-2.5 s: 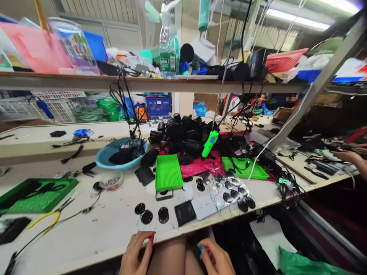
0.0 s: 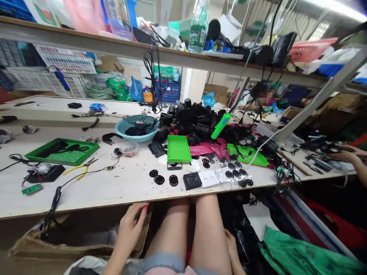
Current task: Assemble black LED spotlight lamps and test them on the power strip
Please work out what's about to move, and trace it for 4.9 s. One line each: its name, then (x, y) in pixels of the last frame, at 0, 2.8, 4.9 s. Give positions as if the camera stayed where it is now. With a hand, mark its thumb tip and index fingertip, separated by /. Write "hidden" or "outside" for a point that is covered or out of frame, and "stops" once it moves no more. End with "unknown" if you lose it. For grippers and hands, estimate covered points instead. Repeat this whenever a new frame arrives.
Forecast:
right hand: (219, 226)/(220, 231) (186, 114)/(190, 112) (164, 121)/(165, 118)

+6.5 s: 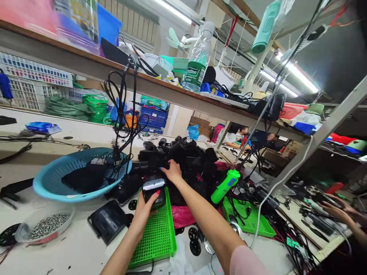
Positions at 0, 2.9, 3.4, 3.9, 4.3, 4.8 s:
black spotlight lamp with power cord: (154, 192) hidden hidden outside outside outside
right hand: (164, 163)/(165, 162) (267, 225)/(258, 214) unknown

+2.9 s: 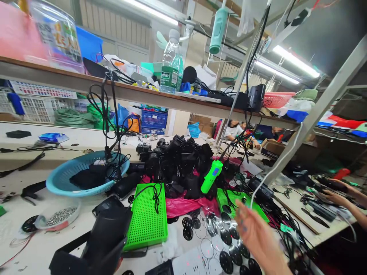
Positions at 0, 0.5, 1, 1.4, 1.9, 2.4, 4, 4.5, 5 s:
black spotlight lamp with power cord: hidden hidden (94, 269) outside outside (90, 237) hidden hidden (93, 207)
clear plastic bag of black discs: (228, 246) (228, 246) (228, 246) (228, 246) (228, 246) (228, 246) outside (238, 185) (232, 197)

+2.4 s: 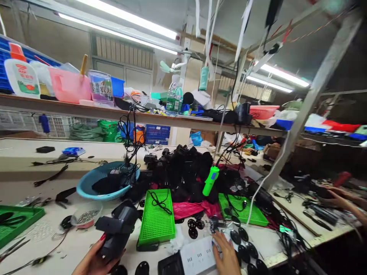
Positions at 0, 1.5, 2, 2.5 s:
black spotlight lamp with power cord: (119, 228) hidden hidden (116, 209)
clear plastic bag of black discs: (241, 244) outside (238, 190) (232, 200)
right hand: (215, 247)/(211, 237) outside (224, 190)/(228, 190) (222, 199)/(222, 207)

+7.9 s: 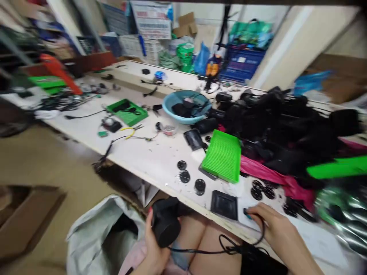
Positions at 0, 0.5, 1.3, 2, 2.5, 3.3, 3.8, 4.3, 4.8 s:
black spotlight lamp with power cord: (166, 222) (162, 233) (162, 228) (161, 234) outside (189, 219) (190, 204) (195, 214) (201, 217)
green electric screwdriver: (338, 168) (338, 168) (338, 168) (338, 168) (338, 168) (364, 158) (325, 203) (302, 247) (305, 252)
left hand: (155, 214)/(161, 208) (150, 220)/(161, 217) (151, 222)/(164, 215) (149, 222)/(169, 217) (186, 236)/(199, 233) (179, 214)/(189, 205) (186, 200)/(191, 187) (198, 204)/(190, 181) (192, 196)/(198, 184)

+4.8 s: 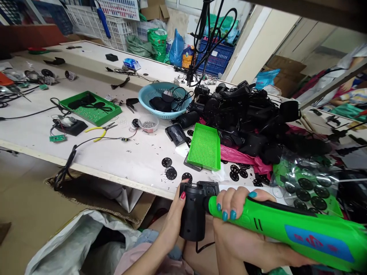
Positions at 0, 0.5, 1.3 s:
green electric screwdriver: (290, 228) (302, 244) (314, 248)
right hand: (305, 255)/(255, 200) (282, 242)/(256, 229) (265, 229)/(263, 223)

